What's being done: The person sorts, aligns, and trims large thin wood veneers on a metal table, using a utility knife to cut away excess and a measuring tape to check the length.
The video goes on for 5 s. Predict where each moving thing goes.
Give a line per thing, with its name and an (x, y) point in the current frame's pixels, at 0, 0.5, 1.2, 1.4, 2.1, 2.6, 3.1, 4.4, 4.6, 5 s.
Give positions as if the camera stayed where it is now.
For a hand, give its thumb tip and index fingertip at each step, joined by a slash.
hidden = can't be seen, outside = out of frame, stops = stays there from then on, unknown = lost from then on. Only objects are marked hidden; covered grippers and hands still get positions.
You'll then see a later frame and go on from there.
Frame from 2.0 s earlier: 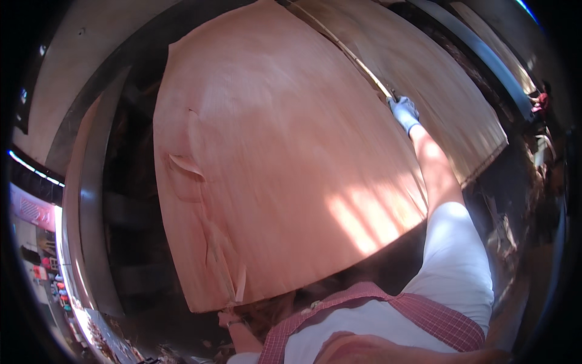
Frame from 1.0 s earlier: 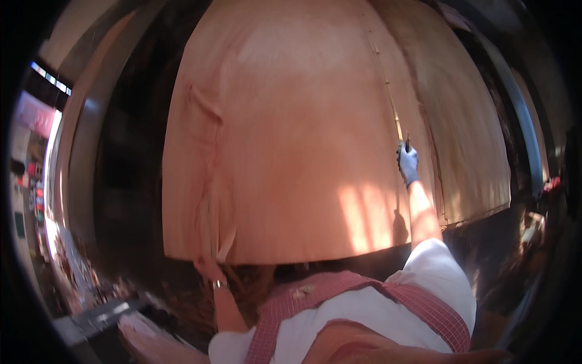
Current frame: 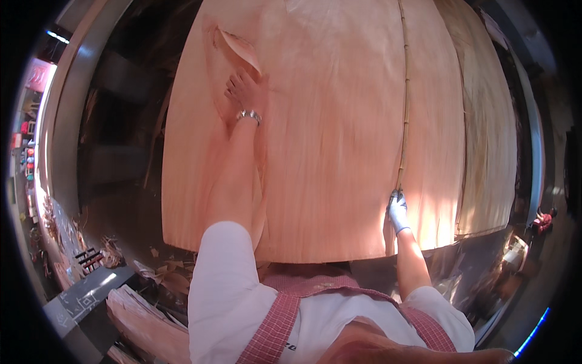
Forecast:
long thin bamboo stick: (406, 96) (406, 107) (407, 95) (407, 104) (406, 104) (352, 118) (66, 102) (35, 160) (34, 156) (33, 154)
utility knife: (399, 194) (396, 196) (399, 193) (398, 191) (399, 186) (361, 199) (118, 172) (47, 196) (51, 176) (61, 170)
torn curled veneer scrap: (238, 55) (186, 87) (200, 149) (195, 157) (249, 291) (219, 332) (116, 291) hidden hidden hidden
left hand: (262, 79)/(241, 72) (170, 95)/(176, 94) (234, 172)/(223, 171) (214, 180)/(213, 180) (228, 297)/(225, 299) (202, 331)/(206, 327) (110, 296)/(113, 300) (41, 200)/(45, 194) (43, 191)/(46, 195) (43, 188)/(45, 191)
right hand: (396, 191)/(394, 197) (396, 192)/(393, 198) (395, 188)/(395, 194) (395, 186)/(395, 193) (395, 181)/(391, 192) (350, 190)/(347, 204) (112, 169)/(119, 176) (43, 188)/(47, 189) (50, 179)/(51, 170) (60, 172)/(62, 166)

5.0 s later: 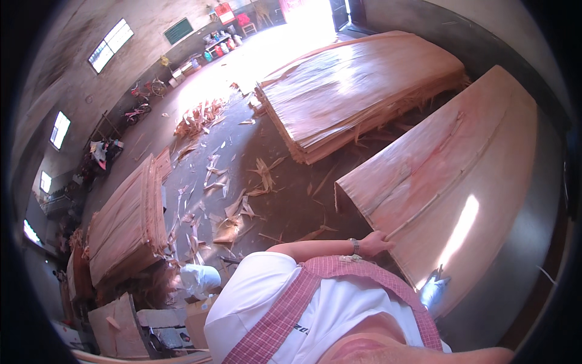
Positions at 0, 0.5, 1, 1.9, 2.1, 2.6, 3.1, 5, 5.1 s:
long thin bamboo stick: (450, 187) (426, 195) hidden hidden hidden hidden hidden hidden hidden
utility knife: (438, 273) (452, 256) (406, 174) (400, 240) (389, 223) (402, 217) (476, 322) outside outside
large veneer sheet with red streak and hole: (446, 177) (450, 183) (454, 180) (436, 172) (434, 171) (436, 158) (451, 210) (502, 245) (502, 245)
left hand: (393, 246)/(383, 249) (394, 230)/(384, 236) (373, 245)/(378, 226) (359, 204)/(365, 217) (354, 188)/(360, 193) (362, 162)/(370, 164) (358, 230)/(381, 234) (420, 266)/(421, 263) (422, 267)/(423, 264)
right hand: (437, 273)/(451, 278) (443, 256)/(454, 248) (395, 174)/(403, 168) (399, 227)/(395, 234) (388, 212)/(386, 221) (401, 201)/(398, 209) (473, 315)/(466, 314) outside outside

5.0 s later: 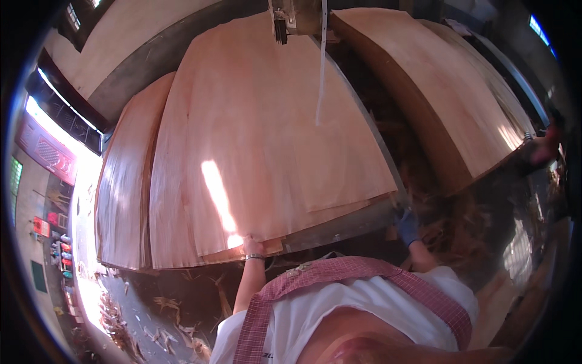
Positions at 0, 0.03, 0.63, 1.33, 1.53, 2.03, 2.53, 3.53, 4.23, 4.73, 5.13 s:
long thin bamboo stick: hidden hidden hidden (375, 124) (316, 131) (279, 162) stops
utility knife: (398, 207) (397, 209) (419, 191) (417, 204) (363, 192) (252, 114) (197, 226) (394, 322) outside (410, 357) (403, 360)
large veneer sheet with red streak and hole: (264, 141) (264, 141) (275, 143) (278, 156) (258, 164) (241, 178) stops
left hand: (247, 230)/(249, 227) (249, 229)/(251, 226) (249, 227)/(251, 227) (251, 231)/(251, 230) (253, 231)/(252, 232) (318, 243)/(325, 250) (330, 259)/(342, 256) (407, 351)/(405, 356) outside outside (425, 349)/(418, 363)
right hand: (396, 207)/(404, 201) (394, 209)/(403, 205) (415, 192)/(421, 195) (411, 206)/(416, 208) (354, 192)/(357, 201) (244, 125)/(240, 128) (184, 229)/(183, 235) (399, 323)/(399, 321) outside/(417, 363) (416, 357)/(414, 353) outside/(406, 362)

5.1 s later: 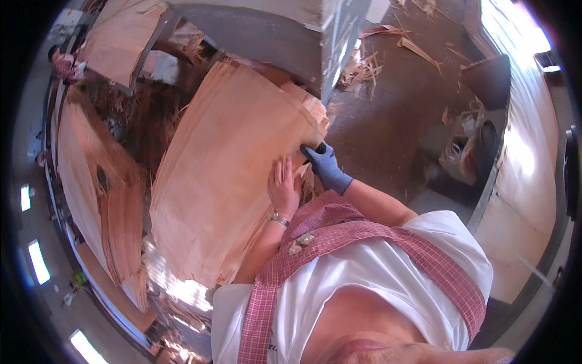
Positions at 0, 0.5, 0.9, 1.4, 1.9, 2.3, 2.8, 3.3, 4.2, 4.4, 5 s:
utility knife: (320, 148) (397, 241) (426, 246) (427, 287) (474, 309) (496, 317) (513, 323) (544, 233) (495, 271) (496, 268) (493, 280)
short rectangular veneer piece: (227, 164) (363, 268) (477, 275) (471, 330) outside outside (522, 323) (529, 273) (512, 279) (511, 279) (508, 257)
left hand: (293, 177)/(284, 157) (343, 223)/(347, 210) (438, 316)/(446, 303) outside/(465, 352) (479, 338)/(483, 332) (505, 337)/(505, 334) (541, 280)/(540, 279) (505, 228)/(504, 233) (468, 238)/(465, 232) (467, 238)/(462, 232) (491, 236)/(487, 229)
right hand: (302, 150)/(304, 146) (387, 237)/(390, 228) (423, 247)/(426, 236) (418, 291)/(424, 278) (425, 322)/(429, 319) (455, 330)/(457, 327) (511, 321)/(513, 319) (539, 238)/(542, 234) (492, 274)/(499, 271) (493, 270)/(500, 268) (484, 285)/(487, 282)

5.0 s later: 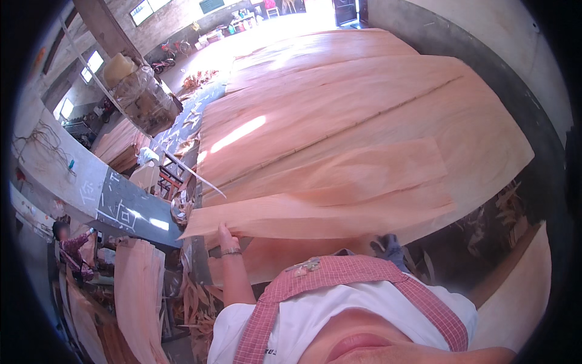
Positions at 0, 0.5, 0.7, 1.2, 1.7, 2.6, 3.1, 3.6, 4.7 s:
utility knife: (393, 222) (407, 232) (409, 212) (402, 158) (423, 127) (397, 195) (399, 163) (409, 179) (374, 179)
short rectangular veneer piece: (327, 193) (323, 190) (324, 189) (314, 182) (307, 169) (305, 197) (315, 185) (328, 182) (299, 200)
left hand: (222, 221)/(225, 220) (219, 210)/(221, 210) (219, 207)/(223, 206) (213, 192)/(216, 193) (192, 202)/(196, 195) (238, 237)/(239, 236) (226, 231)/(229, 230) (231, 214)/(231, 215) (239, 241)/(240, 245)
right hand: (371, 247)/(381, 237) (411, 217)/(398, 220) (413, 197)/(402, 204) (396, 144)/(395, 155) (418, 110)/(413, 114) (402, 186)/(402, 184) (392, 168)/(392, 167) (397, 176)/(398, 177) (375, 183)/(372, 173)

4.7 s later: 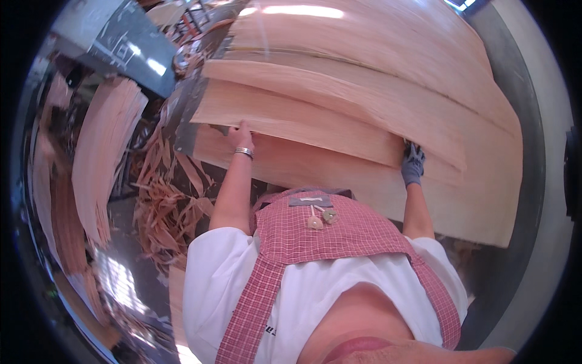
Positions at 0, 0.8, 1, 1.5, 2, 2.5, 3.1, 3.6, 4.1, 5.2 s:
utility knife: (406, 146) (363, 92) (368, 77) (376, 63) (360, 80) (354, 91) (357, 98) (367, 172) (372, 173) (398, 169)
short rectangular veneer piece: (332, 114) (332, 116) (336, 109) (345, 104) (342, 110) (342, 107) (347, 107) (352, 105) (352, 107) (316, 116)
left hand: (243, 120)/(240, 125) (241, 132)/(240, 136) (240, 133)/(239, 137) (239, 133)/(237, 138) (237, 135)/(235, 139) (237, 135)/(235, 138) (236, 134)/(235, 135) (236, 115)/(235, 117) (233, 120)/(233, 122) (240, 125)/(242, 129)
right hand: (405, 149)/(408, 139) (366, 99)/(369, 97) (375, 85)/(377, 85) (382, 70)/(384, 64) (366, 88)/(370, 74) (359, 91)/(362, 81) (359, 104)/(363, 92) (364, 179)/(373, 158) (377, 181)/(381, 163) (403, 173)/(401, 163)

